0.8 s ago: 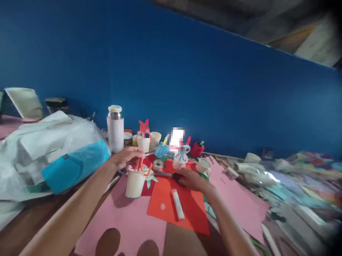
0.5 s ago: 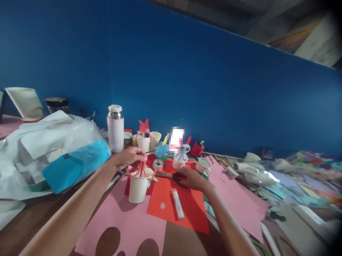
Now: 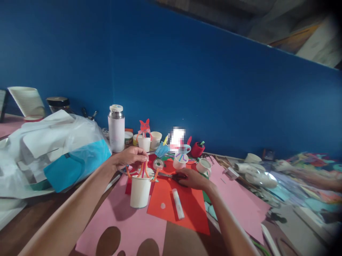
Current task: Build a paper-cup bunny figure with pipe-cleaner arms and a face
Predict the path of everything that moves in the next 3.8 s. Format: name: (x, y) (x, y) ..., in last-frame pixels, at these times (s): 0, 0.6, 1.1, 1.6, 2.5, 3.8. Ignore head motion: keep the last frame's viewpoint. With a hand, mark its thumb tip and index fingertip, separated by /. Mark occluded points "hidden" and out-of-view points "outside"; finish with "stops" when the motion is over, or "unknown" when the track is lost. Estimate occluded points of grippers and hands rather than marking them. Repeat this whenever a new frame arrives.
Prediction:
white paper cup with orange arms: (141, 191) (145, 188) (149, 193) (149, 194) (149, 196) (145, 195)
black-handled scissors: (172, 176) (177, 180) stops
left hand: (150, 159)/(148, 160) (150, 157)/(148, 159) (153, 160)/(152, 162) (151, 152)/(152, 160) (154, 160)/(155, 164) (145, 153)/(151, 162)
right hand: (181, 182)/(175, 174) (168, 177)/(165, 170) (151, 192)/(151, 177) (153, 193)/(151, 175) stops

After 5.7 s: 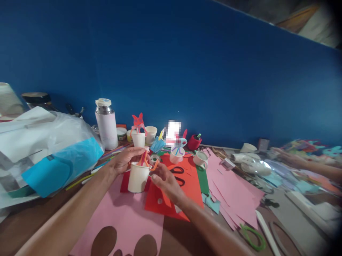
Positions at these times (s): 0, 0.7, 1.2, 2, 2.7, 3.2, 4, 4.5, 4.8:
white paper cup with orange arms: (138, 177) (131, 178) (135, 187) (134, 195) (127, 193) (129, 188) (152, 191) (153, 193) (152, 189)
white glue stick: (177, 208) (177, 208) (169, 188) (159, 164) (155, 168) (154, 161) (159, 157) (160, 158) (155, 159)
black-handled scissors: (175, 175) (166, 173) (160, 171) (180, 171) stops
left hand: (146, 151)/(149, 154) (142, 155)/(144, 158) (149, 163)/(151, 166) (151, 169)/(153, 168) (147, 169)/(149, 171) (144, 163)/(148, 166) (154, 163)/(160, 159) (155, 164)/(159, 163) (154, 163)/(159, 162)
right hand: (153, 176)/(152, 165) (168, 177)/(176, 181) (162, 172)/(162, 172) (161, 165)/(161, 165) (162, 165)/(160, 167) (165, 172)/(162, 171) (156, 166)/(155, 169) (158, 165)/(160, 170) (158, 167)/(162, 168)

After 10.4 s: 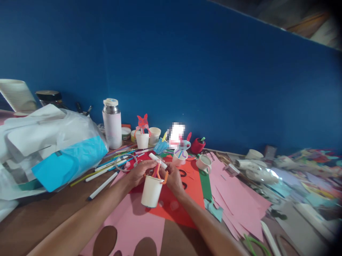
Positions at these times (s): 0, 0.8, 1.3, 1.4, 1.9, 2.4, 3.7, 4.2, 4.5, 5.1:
white paper cup with orange arms: (152, 191) (150, 192) (143, 187) (143, 187) (144, 191) (145, 192) stops
white glue stick: (158, 160) (166, 160) (173, 159) (173, 159) (169, 161) (166, 163) stops
left hand: (157, 164)/(162, 162) (157, 165)/(161, 164) (155, 164)/(158, 167) (156, 165)/(158, 167) (157, 170)/(159, 172) (159, 170)/(160, 176) (160, 171)/(160, 176) (161, 173)/(160, 176) (160, 170)/(159, 176) (162, 174)/(160, 178)
right hand: (160, 168)/(162, 167) (172, 162)/(171, 160) (174, 160)/(175, 155) (175, 160)/(174, 154) (169, 163)/(167, 159) (166, 165)/(165, 161) (166, 167)/(164, 164) stops

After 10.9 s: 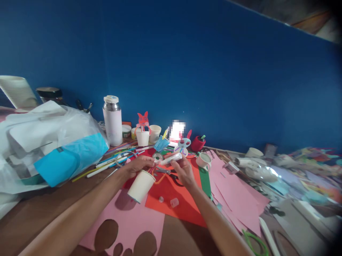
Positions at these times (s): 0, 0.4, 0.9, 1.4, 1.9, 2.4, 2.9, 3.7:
white paper cup with orange arms: (141, 186) (136, 184) (154, 189) (152, 181) (153, 183) stops
white glue stick: (171, 159) (167, 158) (162, 160) (157, 155) stops
left hand: (155, 165)/(157, 165) (150, 161)/(152, 160) (160, 164)/(164, 160) (156, 158)/(160, 153) (157, 160)/(162, 155) stops
right hand: (172, 160)/(169, 158) (169, 162)/(169, 156) (165, 166)/(165, 159) (168, 161)/(165, 169) (161, 165)/(161, 167) (163, 163)/(160, 169) (165, 163)/(161, 170) (161, 165)/(161, 169)

